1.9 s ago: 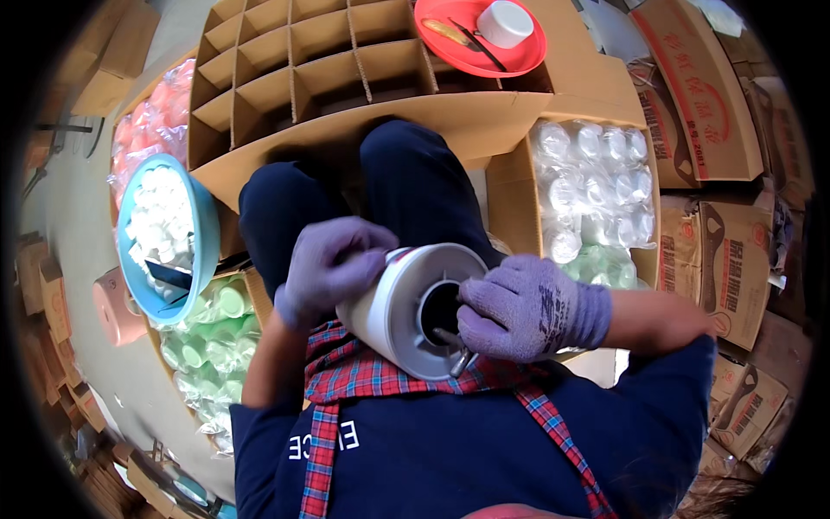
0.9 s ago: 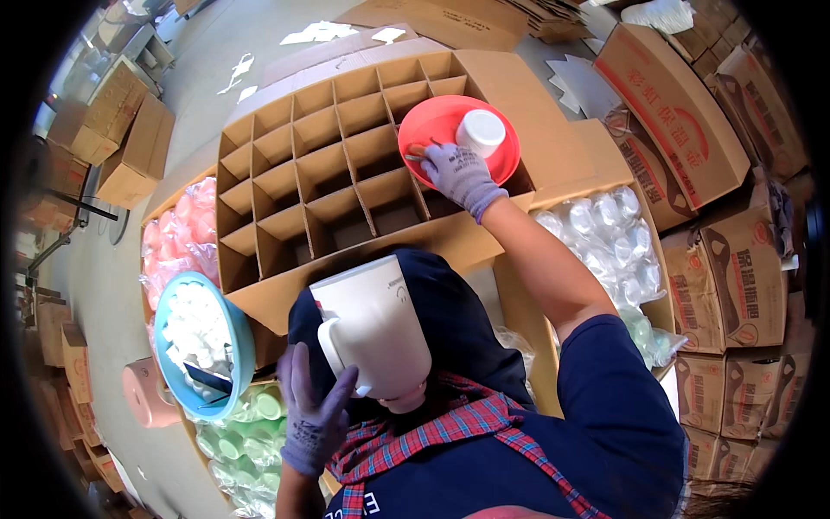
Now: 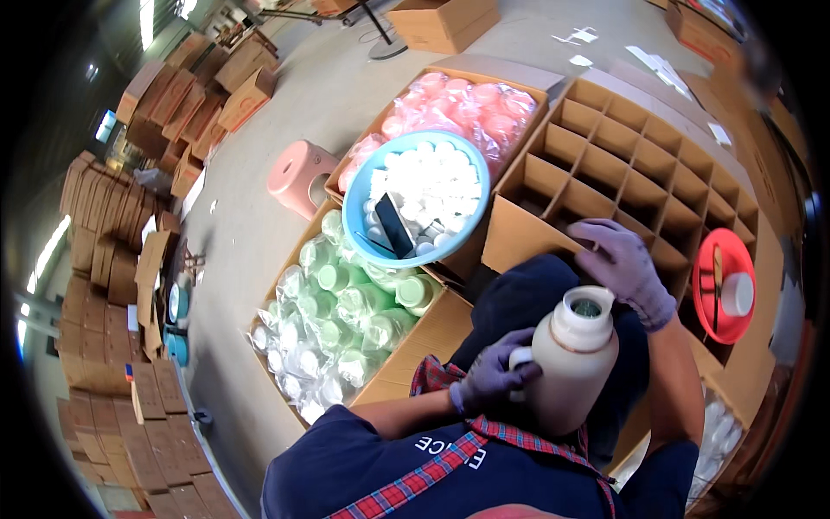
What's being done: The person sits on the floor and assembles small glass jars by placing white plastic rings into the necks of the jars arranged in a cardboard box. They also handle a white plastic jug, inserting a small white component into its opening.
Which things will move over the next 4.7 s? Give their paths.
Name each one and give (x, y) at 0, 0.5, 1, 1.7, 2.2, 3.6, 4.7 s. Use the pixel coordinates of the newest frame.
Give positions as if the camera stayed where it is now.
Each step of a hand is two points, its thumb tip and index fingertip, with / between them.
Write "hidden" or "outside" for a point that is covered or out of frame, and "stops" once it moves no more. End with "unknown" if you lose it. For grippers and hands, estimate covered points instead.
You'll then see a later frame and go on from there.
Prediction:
white thermos jug: (571, 363) (531, 366) (555, 372) (563, 374) (575, 399) (563, 374) (588, 408)
white cup lid: (737, 295) (737, 295) (737, 295) (748, 284) (633, 371) (602, 316) (640, 340)
small white stopper: hidden hidden (569, 306) (599, 325) hidden hidden hidden
left hand: (537, 368)/(543, 340) (482, 379)/(496, 364) (516, 378)/(530, 365) (546, 382)/(549, 366) (565, 419)/(568, 398) (573, 434)/(584, 399) (574, 440)/(616, 409)
right hand: (585, 255)/(578, 232) (464, 213)/(464, 210) (581, 329)/(573, 300) (733, 293)/(762, 267) (632, 393)/(649, 321) (623, 299)/(620, 279) (647, 500)/(661, 508)

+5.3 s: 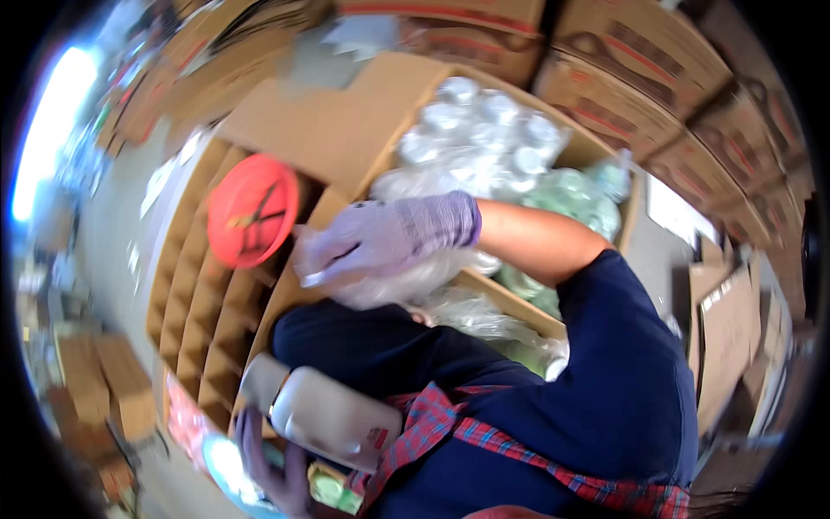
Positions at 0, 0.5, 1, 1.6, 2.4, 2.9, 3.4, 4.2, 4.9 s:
white thermos jug: (335, 418) (317, 425) (317, 425) (336, 412) (433, 351) (619, 170) (554, 146) hidden hidden
metal pronged wrench: (259, 223) (259, 223) (259, 223) (259, 223) (259, 223) (259, 223) (259, 223) (198, 420) (248, 487)
white cup lid: (263, 383) (269, 384) (269, 384) (293, 372) hidden hidden hidden hidden hidden
clear plastic bag: (383, 275) (194, 304) (214, 335) (304, 378) (403, 326) (617, 167) (552, 145) hidden hidden
red plastic basin: (253, 211) (253, 211) (253, 211) (253, 211) (253, 211) (253, 211) (253, 211) (187, 414) (248, 493)
cardboard box with empty dividers: (220, 292) (220, 292) (220, 292) (220, 292) (220, 292) (220, 292) (220, 292) (231, 256) (177, 238)
left hand: (287, 448)/(245, 409) (187, 341)/(176, 324) (212, 390)/(189, 383) (348, 453)/(329, 454) (348, 454)/(336, 446) (338, 419)/(330, 411) (264, 369)/(242, 365) (216, 448)/(212, 443) (265, 502)/outside
right hand: (333, 271)/(323, 264) (162, 252)/(152, 222) (226, 280)/(218, 283) (388, 406)/(385, 398) (435, 316)/(412, 302) (583, 161)/(582, 158) (559, 181)/(557, 173) (309, 278)/(269, 262) (134, 154)/(141, 129)

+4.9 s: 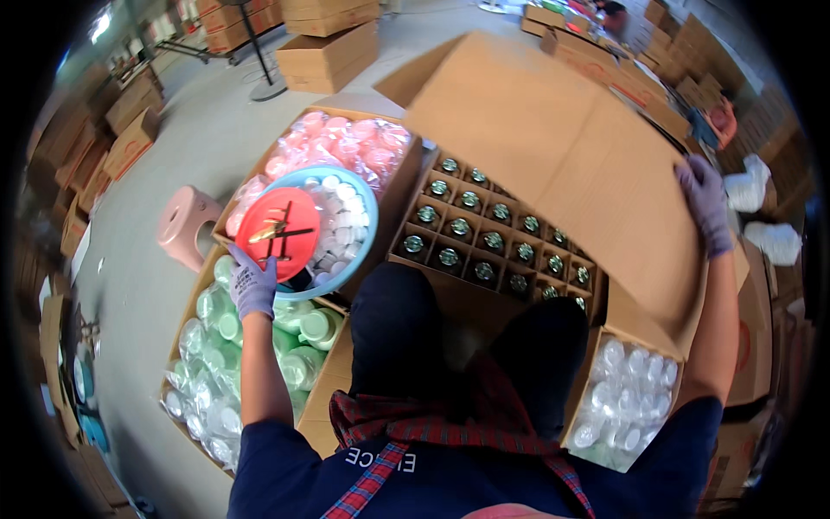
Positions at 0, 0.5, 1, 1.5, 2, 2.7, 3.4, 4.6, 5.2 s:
cardboard box with empty dividers: (571, 169) (580, 169) (592, 159) (590, 171) (622, 194) (582, 178) (571, 165) (612, 261) (571, 256)
white foam sheet: hidden hidden (622, 188) (622, 188) (622, 188) (622, 188) (558, 199) hidden outside
left hand: (267, 258)/(237, 247) (537, 174)/(531, 114) (580, 109)/(562, 83) (573, 125)/(556, 91) (602, 245)/(614, 213) (526, 205)/(526, 203) (446, 241)/(448, 234) (500, 263)/(533, 252) (490, 280)/(509, 267)
right hand: (678, 169)/(682, 164) (694, 136)/(689, 108) (549, 246)/(554, 229) (590, 225)/(575, 218) (609, 259)/(621, 234) (612, 244)/(619, 227) (623, 236)/(632, 205) unknown

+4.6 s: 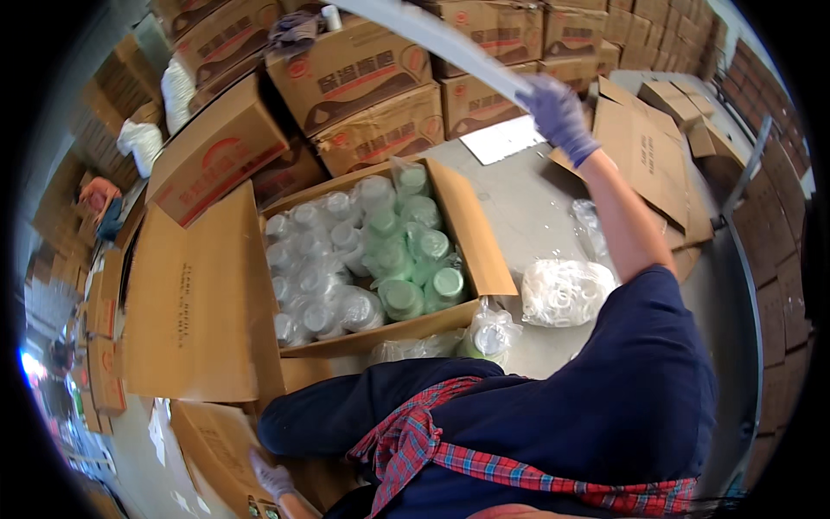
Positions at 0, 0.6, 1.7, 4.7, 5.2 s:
cardboard box with empty dividers: (214, 376) (238, 403) (308, 192) hidden hidden
white foam sheet: (434, 39) (497, 167) stops
left hand: (275, 468)/(252, 447) (296, 453)/(277, 446) (239, 412)/(207, 416) (276, 468)/(281, 473) (280, 459)/(271, 465)
right hand: (522, 92)/(515, 81) (413, 210)/(408, 196) (449, 188)/(444, 156) unknown

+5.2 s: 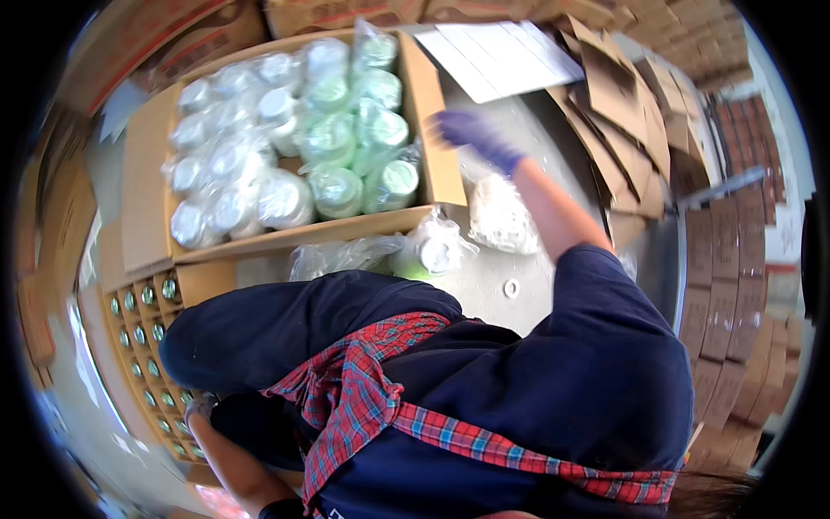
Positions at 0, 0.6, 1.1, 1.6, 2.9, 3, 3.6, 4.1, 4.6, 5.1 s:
bunch of white plastic rings: hidden hidden hidden hidden hidden hidden (509, 187) (141, 310) (158, 384) (165, 356)
left hand: (203, 392)/(195, 399) (186, 367)/(176, 375) (179, 380)/(168, 388) (183, 393)/(172, 402) (182, 395)/(171, 404) (183, 394)/(171, 402) (194, 387)/(186, 394) (133, 380)/(140, 363) (151, 409)/(149, 400) (155, 411)/(161, 399)
right hand: (445, 136)/(435, 135) (517, 229)/(522, 224) (482, 222)/(510, 207) (483, 222)/(502, 209) (492, 203)/(492, 198) (495, 203)/(495, 198) (511, 187)/(502, 179) (132, 323)/(125, 318) (132, 388)/(132, 390) (186, 228)/(187, 225)

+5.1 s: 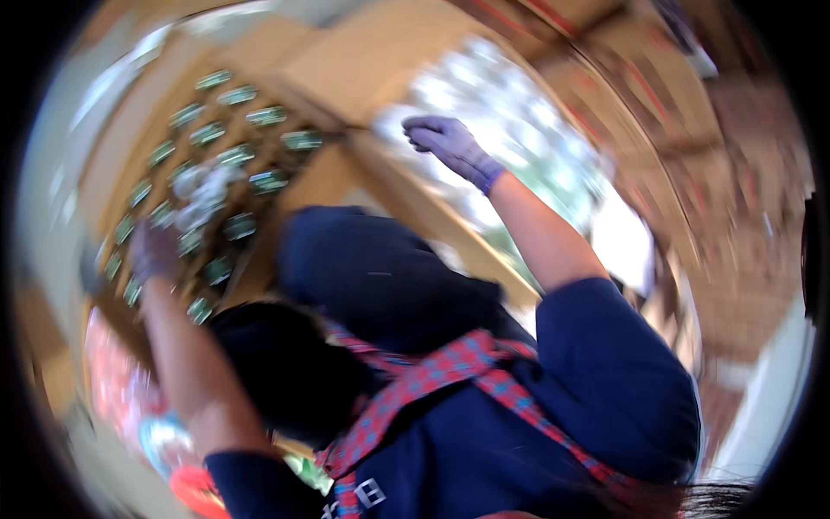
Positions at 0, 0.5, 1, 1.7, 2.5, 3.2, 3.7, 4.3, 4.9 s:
white plastic ring: (511, 389) (511, 389) (484, 394) (556, 376) hidden hidden hidden hidden hidden
left hand: (136, 220)/(150, 214) (171, 224)/(164, 224) (129, 249)/(124, 258) (129, 266)/(121, 273) (128, 263)/(123, 276) (136, 297)/(137, 307) (137, 300)/(134, 307) (146, 299)/(138, 300) (148, 298)/(141, 300)
right hand: (415, 134)/(407, 130) (534, 406)/(533, 408) (469, 388)/(466, 390) (538, 374)/(539, 372) (543, 324)/(543, 301) (548, 319)/(544, 308) (516, 328)/(509, 318) (514, 332)/(513, 324) (512, 326)/(512, 323)

